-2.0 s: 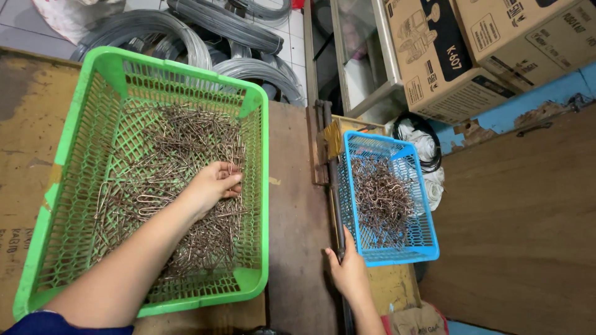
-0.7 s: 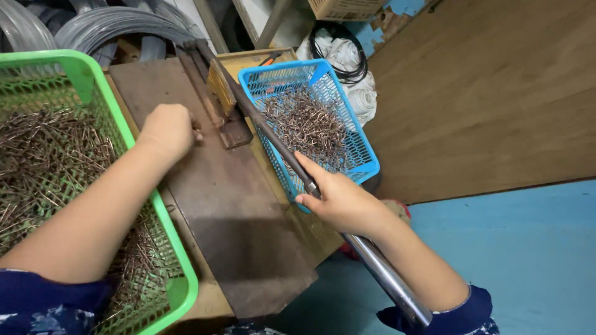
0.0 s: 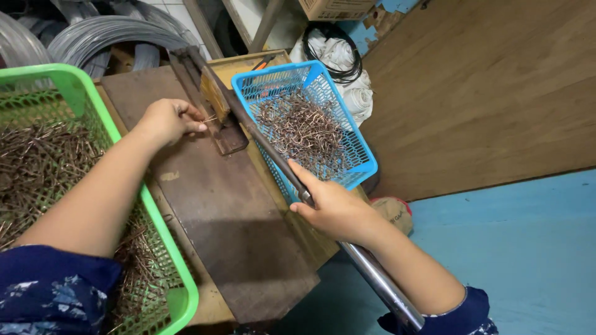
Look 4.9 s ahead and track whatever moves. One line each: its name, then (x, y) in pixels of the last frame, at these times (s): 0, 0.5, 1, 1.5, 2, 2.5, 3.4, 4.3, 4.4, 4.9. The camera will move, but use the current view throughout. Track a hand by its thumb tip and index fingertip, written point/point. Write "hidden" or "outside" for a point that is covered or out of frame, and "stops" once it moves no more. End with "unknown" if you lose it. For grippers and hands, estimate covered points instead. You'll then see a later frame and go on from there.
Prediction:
long metal press lever: (290, 175) (289, 176) (275, 189) (273, 190) (275, 196) (273, 197) (271, 197) (268, 193) (269, 191) (295, 166)
looped copper wire piece: (213, 119) (212, 117) (222, 113) (223, 116) (223, 116) (223, 116) hidden hidden hidden (212, 166)
left hand: (206, 131)/(204, 122) (201, 127)/(199, 116) (213, 125)/(207, 115) (260, 132)/(261, 126) (308, 172)/(297, 144) (307, 175)/(300, 147) (302, 175)/(300, 147) (191, 117)/(195, 117) (193, 117)/(198, 118) (197, 162)/(196, 162)
right hand: (295, 210)/(286, 162) (293, 209)/(285, 163) (279, 223)/(277, 181) (274, 219)/(277, 187) (277, 228)/(280, 194) (277, 219)/(280, 197) (275, 217)/(279, 195) (269, 226)/(271, 185) (270, 229)/(272, 184) (298, 199)/(296, 145)

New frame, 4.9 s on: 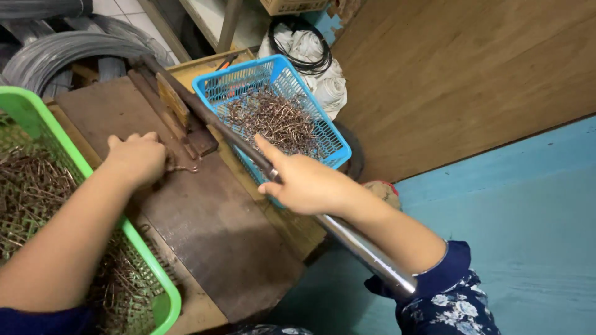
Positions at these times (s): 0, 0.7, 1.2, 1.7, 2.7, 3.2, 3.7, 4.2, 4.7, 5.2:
long metal press lever: (257, 156) (246, 191) stops
looped copper wire piece: (182, 168) (238, 124) hidden hidden hidden hidden hidden hidden hidden hidden
looped copper wire piece: hidden hidden hidden hidden hidden hidden hidden outside outside (7, 221)
left hand: (168, 167)/(167, 167) (186, 126)/(193, 94) (172, 177)/(182, 162) (93, 214)/(95, 201) (64, 228)/(34, 206) (44, 229)/(40, 204) (62, 242)/(29, 199) (33, 228)/(28, 222) (20, 225)/(31, 211) (36, 221)/(42, 208)
right hand: (264, 189)/(257, 136) (250, 217)/(249, 181) (249, 217)/(250, 182) (249, 214)/(251, 177) unknown

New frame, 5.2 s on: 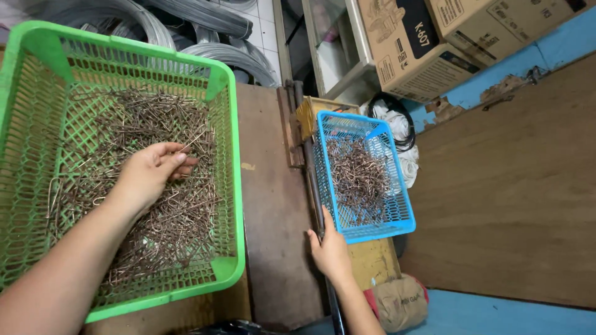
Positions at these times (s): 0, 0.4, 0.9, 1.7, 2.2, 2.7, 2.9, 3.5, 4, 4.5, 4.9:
long metal press lever: (318, 208) (318, 208) (329, 209) (341, 202) (338, 203) (328, 205) (326, 207) (325, 216) (320, 213) (318, 216) (318, 218)
looped copper wire piece: (189, 144) (211, 157) (286, 143) (290, 134) (303, 133) (309, 133) (318, 134) (318, 134) (318, 134) hidden hidden
left hand: (182, 155)/(187, 149) (194, 166)/(196, 159) (262, 146)/(265, 140) (270, 137)/(271, 130) (283, 137)/(283, 129) (285, 139)/(285, 128) (291, 136)/(290, 114) (358, 203)/(360, 179) (359, 211)/(365, 188) (349, 210)/(357, 189) (347, 212)/(357, 189)
right hand: (310, 232)/(323, 207) (311, 234)/(326, 203) (322, 236)/(332, 200) (336, 232)/(343, 192) (332, 232)/(338, 198) (321, 234)/(331, 201) (320, 233)/(330, 202) (319, 230)/(328, 215) (321, 237)/(329, 228) (312, 234)/(318, 231) (314, 237)/(320, 233)

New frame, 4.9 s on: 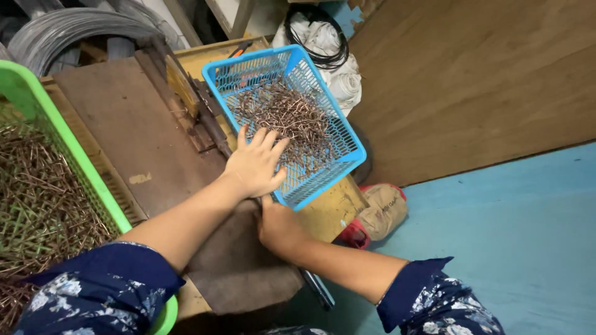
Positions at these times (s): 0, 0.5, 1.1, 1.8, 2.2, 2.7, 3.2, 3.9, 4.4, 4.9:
long metal press lever: (254, 194) (248, 185) (260, 171) (253, 187) (249, 190) stops
looped copper wire piece: hidden hidden (183, 121) (169, 169) hidden hidden hidden hidden hidden hidden
left hand: (284, 172)/(286, 142) (223, 151)/(212, 144) (179, 123)/(180, 125) (161, 172)/(153, 167) (208, 121)/(213, 100) (223, 175)/(227, 166) (175, 207)/(176, 197) (66, 208)/(25, 183) (98, 220)/(54, 203) (81, 215)/(72, 214)
right hand: (259, 215)/(266, 206) (253, 218)/(256, 179) (270, 210)/(261, 159) (260, 223)/(259, 176) (255, 222)/(255, 182) (254, 222)/(255, 185) (258, 214)/(261, 177) stops

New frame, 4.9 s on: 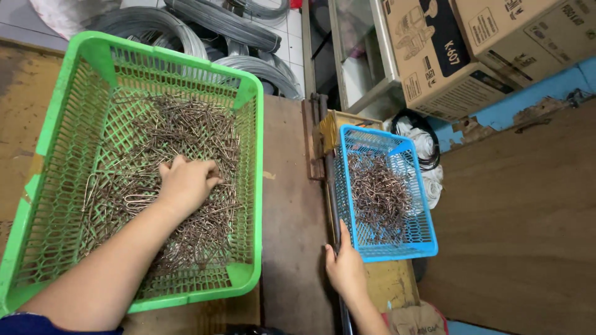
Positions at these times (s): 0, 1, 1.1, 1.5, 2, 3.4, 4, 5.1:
long metal press lever: (335, 222) (335, 222) (335, 222) (335, 222) (335, 222) (361, 213) (360, 213) (340, 220)
looped copper wire piece: hidden (224, 168) (219, 161) (200, 161) (248, 158) (306, 144) (311, 145) (330, 143)
left hand: (223, 181)/(216, 178) (230, 170)/(232, 164) (224, 163)/(227, 160) (209, 166)/(207, 155) (235, 171)/(238, 164) (298, 147)/(298, 141) (302, 148)/(304, 142) (369, 201)/(375, 185)
right hand: (328, 247)/(343, 221) (327, 247)/(342, 222) (327, 247)/(342, 222) (327, 246)/(341, 221) (326, 250)/(343, 217) (357, 245)/(363, 208) (356, 244)/(361, 208) (332, 246)/(343, 222)

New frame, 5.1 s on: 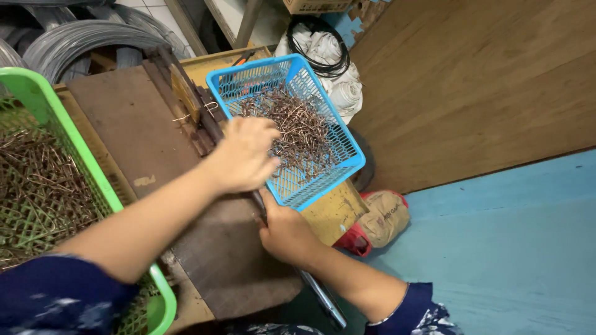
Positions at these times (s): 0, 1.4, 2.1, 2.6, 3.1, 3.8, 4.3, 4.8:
long metal press lever: (255, 192) (255, 197) (253, 193) (248, 192) (261, 158) (248, 193) stops
looped copper wire piece: (196, 113) hidden hidden (182, 122) (195, 145) (205, 168) hidden hidden
left hand: (275, 157)/(273, 136) (293, 175)/(287, 153) (258, 157)/(251, 147) (171, 124)/(170, 123) (184, 141)/(181, 135) (188, 163)/(185, 162) (197, 166)/(198, 159) (198, 191)/(200, 187)
right hand: (258, 222)/(261, 190) (259, 217)/(266, 207) (256, 216)/(261, 191) (254, 228)/(255, 188) (276, 195)/(266, 148) (254, 229)/(254, 188) (255, 228)/(254, 187) (255, 224)/(257, 185)

